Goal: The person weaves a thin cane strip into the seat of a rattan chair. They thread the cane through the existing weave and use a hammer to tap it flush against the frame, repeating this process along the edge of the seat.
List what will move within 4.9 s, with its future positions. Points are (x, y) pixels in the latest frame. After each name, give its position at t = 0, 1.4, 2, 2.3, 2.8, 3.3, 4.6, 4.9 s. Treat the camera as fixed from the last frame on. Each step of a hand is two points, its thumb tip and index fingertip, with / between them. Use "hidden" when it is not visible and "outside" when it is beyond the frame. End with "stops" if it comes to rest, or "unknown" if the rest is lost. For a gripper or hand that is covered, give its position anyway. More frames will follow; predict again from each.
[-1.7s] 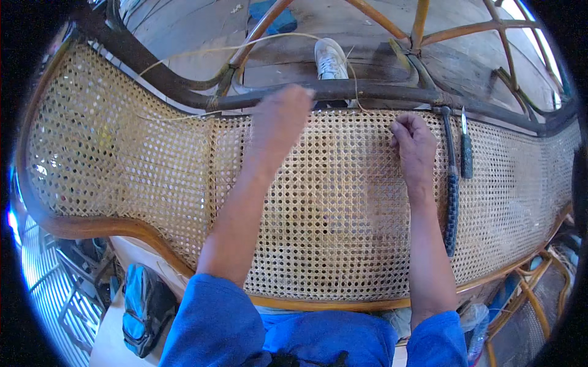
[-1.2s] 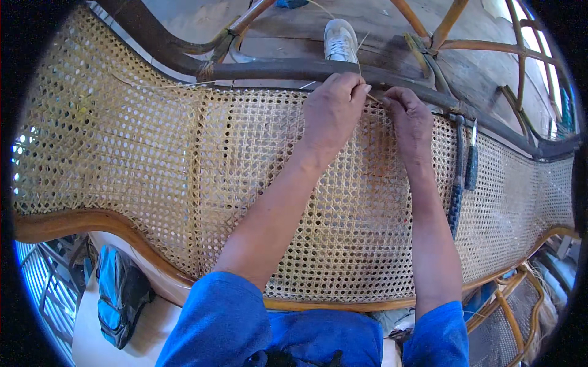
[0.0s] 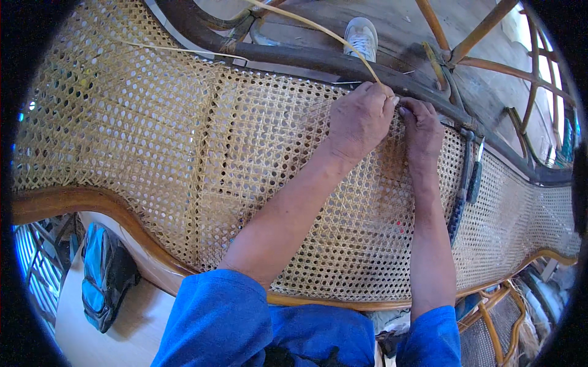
hammer with blue grip: (462, 188) (462, 188) (434, 197) (424, 184) (415, 185) (422, 183) (491, 157) (478, 199)
small knife with dark handle: (476, 172) (476, 172) (476, 172) (476, 172) (476, 172) (476, 172) (483, 144) (470, 187)
long thin cane strip: (317, 27) (282, 22) (293, 9) (297, 5) (297, 5) (301, 4) (310, 17) (302, 14)
left hand: (394, 101)/(388, 97) (381, 96)/(374, 93) stops
right hand: (404, 110)/(404, 101) (422, 119)/(422, 104) (433, 195)/(423, 191) (420, 188)/(410, 189) (414, 184)/(407, 191) (419, 185)/(409, 194) (479, 161)/(490, 162) (466, 198)/(473, 201)

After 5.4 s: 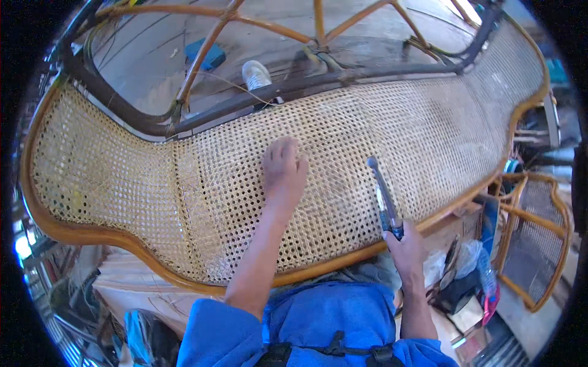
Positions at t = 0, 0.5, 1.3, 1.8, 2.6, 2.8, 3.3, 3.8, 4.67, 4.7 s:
hammer with blue grip: (393, 218) (406, 290) (399, 291) (399, 291) (399, 291) (399, 291) hidden hidden hidden hidden
small knife with dark handle: (382, 209) (402, 285) hidden hidden hidden hidden hidden hidden hidden hidden
long thin cane strip: (230, 84) (230, 84) (230, 84) (230, 84) (230, 84) (230, 84) (230, 84) (230, 84) (216, 78) (216, 79)
bunch of small cane pegs: hidden hidden hidden (426, 270) (442, 277) (434, 268) (362, 211) (359, 191) hidden hidden
left hand: (303, 157)/(294, 141) (351, 227)/(355, 212) (352, 224)/(355, 210) (351, 225)/(355, 210) (389, 239)/(389, 227) (414, 216)/(427, 234) (355, 186)/(373, 193) (357, 185)/(360, 194) (244, 105)/(254, 112) (244, 104)/(254, 111)
right hand: (386, 235)/(397, 230) (392, 296)/(400, 294) (425, 262)/(430, 258) (426, 270)/(427, 270) (439, 279)/(437, 278) (434, 269)/(431, 269) (376, 210)/(371, 203) (368, 169)/(366, 162) (297, 102)/(298, 97) (294, 100)/(295, 96)

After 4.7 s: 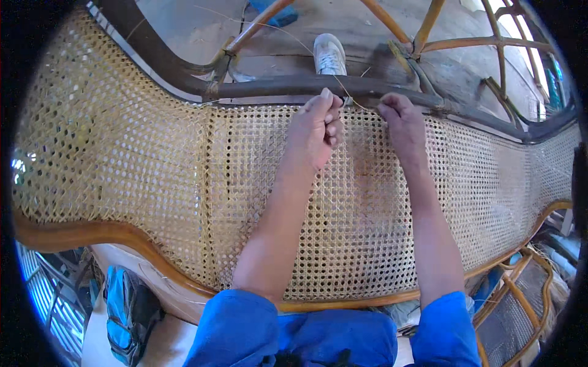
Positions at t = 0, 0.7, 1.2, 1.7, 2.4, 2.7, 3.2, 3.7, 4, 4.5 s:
long thin cane strip: (299, 41) (335, 74) (335, 74) (335, 70) (341, 76) (341, 71) (336, 68) (336, 63) (325, 49) (325, 53)
left hand: (327, 90)/(336, 103) (346, 97)/(357, 108) (343, 93)/(364, 105) (332, 89)/(342, 97) (352, 94)/(345, 91) stops
right hand: (381, 106)/(383, 101) (368, 117)/(366, 114) (377, 116)/(374, 111) (386, 105)/(387, 101) (378, 104)/(379, 98) (376, 107)/(376, 101) (373, 109)/(370, 101) stops

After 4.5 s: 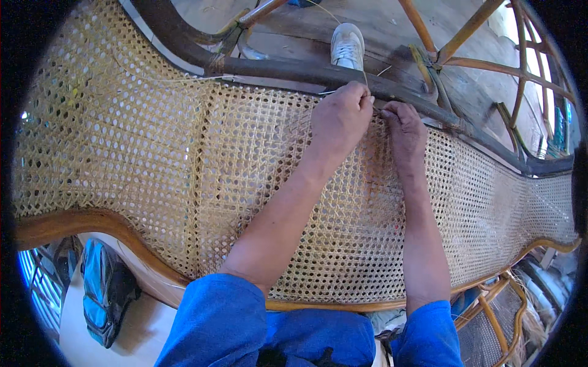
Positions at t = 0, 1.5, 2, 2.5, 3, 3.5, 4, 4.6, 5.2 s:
long thin cane strip: (354, 46) (311, 42) (305, 48) (252, 82) stops
bunch of small cane pegs: hidden hidden hidden (337, 124) (340, 122) (355, 126) (368, 118) (369, 134) (388, 122)
left hand: (369, 98)/(362, 95) (376, 109)/(372, 104) (368, 107)/(364, 103) (326, 77)/(369, 116) (313, 75)/(372, 105) (361, 102)/(370, 120) (379, 116)/(376, 129) (372, 107)/(377, 121) (386, 106)/(385, 123)
right hand: (387, 115)/(386, 107) (388, 119)/(382, 105) (384, 121)/(379, 107) (401, 125)/(401, 117) (372, 125)/(370, 110) (389, 121)/(391, 115) (387, 125)/(388, 119) (388, 134)/(388, 131) (397, 122)/(396, 114)

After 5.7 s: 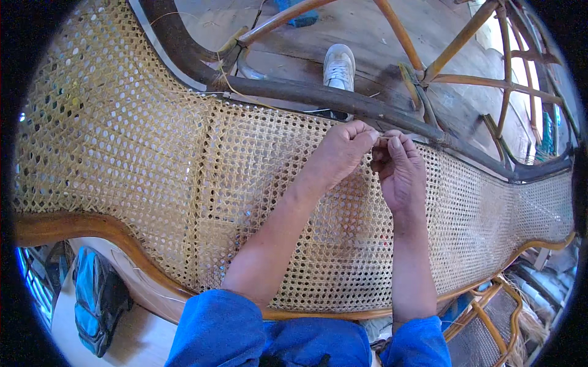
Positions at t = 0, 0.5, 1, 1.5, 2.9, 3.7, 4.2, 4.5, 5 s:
long thin cane strip: (257, 101) (257, 101) (257, 101) (286, 76) (278, 86) (276, 95) (277, 94) (282, 86) (275, 71)
left hand: (378, 133)/(378, 144) (375, 134)/(373, 137) (363, 128)/(359, 129) (348, 117)/(344, 119) (354, 124)/(350, 125) (351, 123)/(349, 121) (348, 121)/(342, 120) (344, 114)/(336, 114) (334, 105)/(331, 100)
right hand: (395, 137)/(388, 134) (394, 137)/(386, 137) (379, 127)/(375, 122) (374, 129)/(375, 121) (369, 130)/(366, 120) (369, 131)/(364, 123) (399, 150)/(401, 133) (441, 300)/(445, 295) (363, 324)/(367, 319)

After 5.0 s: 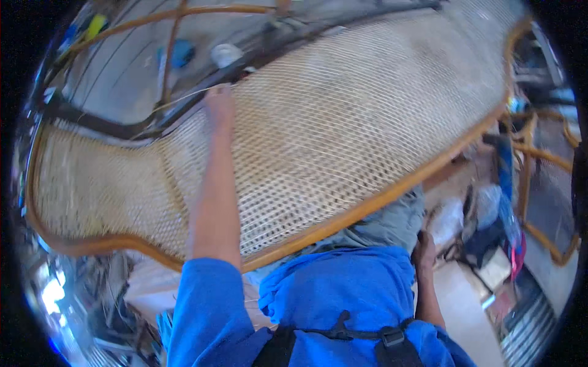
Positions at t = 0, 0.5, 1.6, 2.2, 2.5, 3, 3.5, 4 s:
hammer with blue grip: hidden (402, 147) (298, 110) (302, 111) (293, 105) (297, 111) stops
long thin cane strip: (179, 99) (161, 90) (180, 74) (181, 74) (183, 73) (183, 72) (184, 74) (178, 95)
left hand: (225, 85)/(225, 84) (238, 83)/(238, 84) (241, 81)/(241, 85) (240, 81)/(238, 84) (241, 82)/(239, 84) (242, 82)/(240, 84) (242, 81)/(239, 84) (233, 84)/(234, 87)
right hand: (416, 239)/(419, 233) (398, 170)/(395, 157) (277, 97)/(295, 100) (279, 102)/(293, 102) (274, 100)/(289, 96) (279, 104)/(290, 99) stops

